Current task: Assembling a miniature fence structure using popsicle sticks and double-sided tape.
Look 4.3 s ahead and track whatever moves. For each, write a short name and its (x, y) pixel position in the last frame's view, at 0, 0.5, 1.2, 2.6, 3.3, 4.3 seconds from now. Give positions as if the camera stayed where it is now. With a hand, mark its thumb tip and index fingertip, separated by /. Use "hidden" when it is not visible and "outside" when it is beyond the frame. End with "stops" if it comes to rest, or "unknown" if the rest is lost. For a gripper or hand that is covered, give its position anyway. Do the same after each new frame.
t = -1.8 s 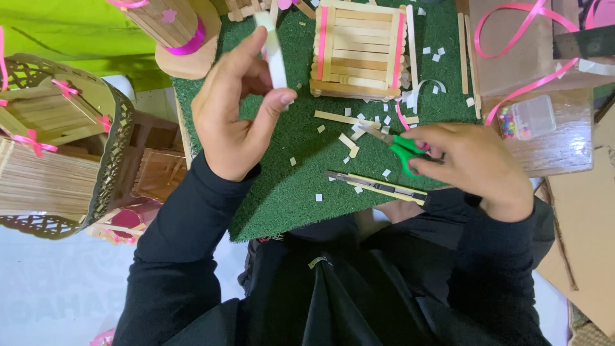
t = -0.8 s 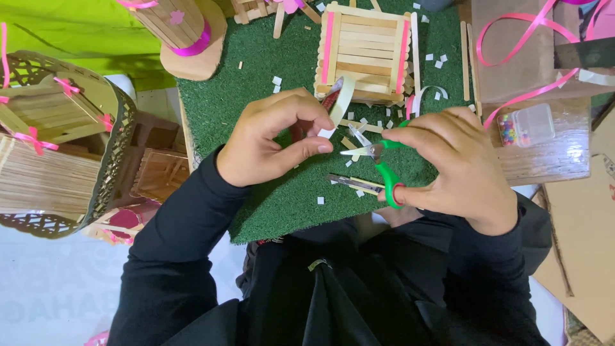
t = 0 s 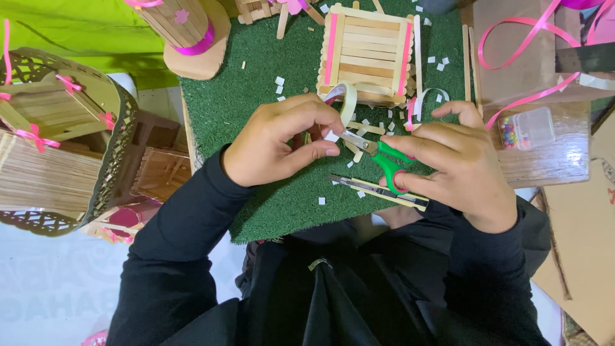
roll of white double-sided tape: (339, 106) (342, 108) (334, 105) (291, 121) stops
green-handled scissors: (378, 152) (378, 154) (388, 161) (370, 163) (366, 149) (379, 132)
small piece of double-sided tape: hidden hidden hidden hidden (339, 125) (354, 145)
left hand: (340, 147)/(337, 133) (341, 150)/(338, 137) (335, 141)/(347, 118) (336, 131)/(335, 139) (326, 113)/(326, 123) (345, 140)/(343, 143)
right hand: (386, 165)/(388, 144) (386, 175)/(389, 148) (410, 185)/(400, 135) (389, 187)/(398, 162) (391, 161)/(394, 141) (359, 146)/(357, 136)

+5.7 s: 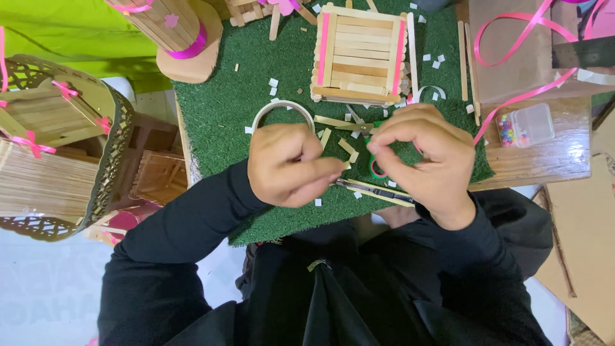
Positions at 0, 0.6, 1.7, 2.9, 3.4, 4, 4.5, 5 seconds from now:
small piece of double-sided tape: (346, 166) (355, 178) hidden (335, 90) (342, 95) hidden hidden hidden
left hand: (334, 167)/(338, 169) (337, 180)/(352, 181) (332, 108)/(341, 65) (337, 93)/(332, 90) (339, 100)/(337, 97) (338, 104)/(336, 105) stops
right hand: (375, 135)/(375, 146) (368, 187)/(359, 180) (374, 101)/(410, 35) (364, 81)/(424, 5) (358, 88)/(404, 16) (358, 90)/(400, 30) (353, 93)/(394, 49) (350, 93)/(406, 30)

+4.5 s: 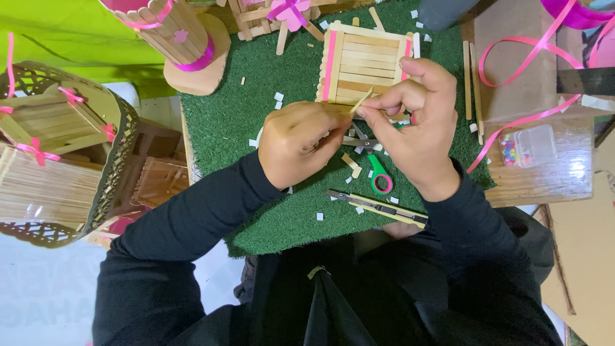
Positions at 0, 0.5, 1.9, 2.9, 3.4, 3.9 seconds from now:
small piece of double-sided tape: hidden hidden (346, 118) (353, 137) stops
short popsicle stick piece: (361, 101) (364, 106) (354, 120) (359, 138) stops
left hand: (342, 123)/(346, 121) (343, 121)/(344, 123) (353, 125)/(352, 118) (359, 141)/(359, 134) (360, 142)/(358, 135) (366, 138)/(363, 134)
right hand: (360, 108)/(403, 67) (357, 108)/(416, 49) (358, 121)/(404, 52) (366, 134)/(430, 126) (369, 136)/(434, 134) (370, 137)/(431, 144)

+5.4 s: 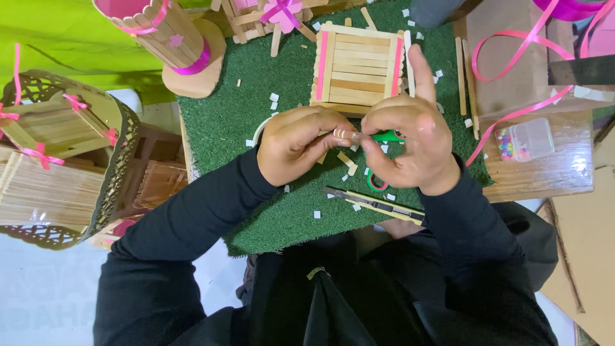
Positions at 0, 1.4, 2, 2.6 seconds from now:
short popsicle stick piece: (349, 136) (348, 140) (347, 140) (347, 123)
left hand: (345, 139)/(351, 132) (345, 143)/(352, 134) (347, 146)/(351, 136) (341, 133)/(340, 123)
right hand: (367, 132)/(425, 120) (368, 132)/(418, 76) (356, 135)/(404, 77) (423, 88)/(499, 37)

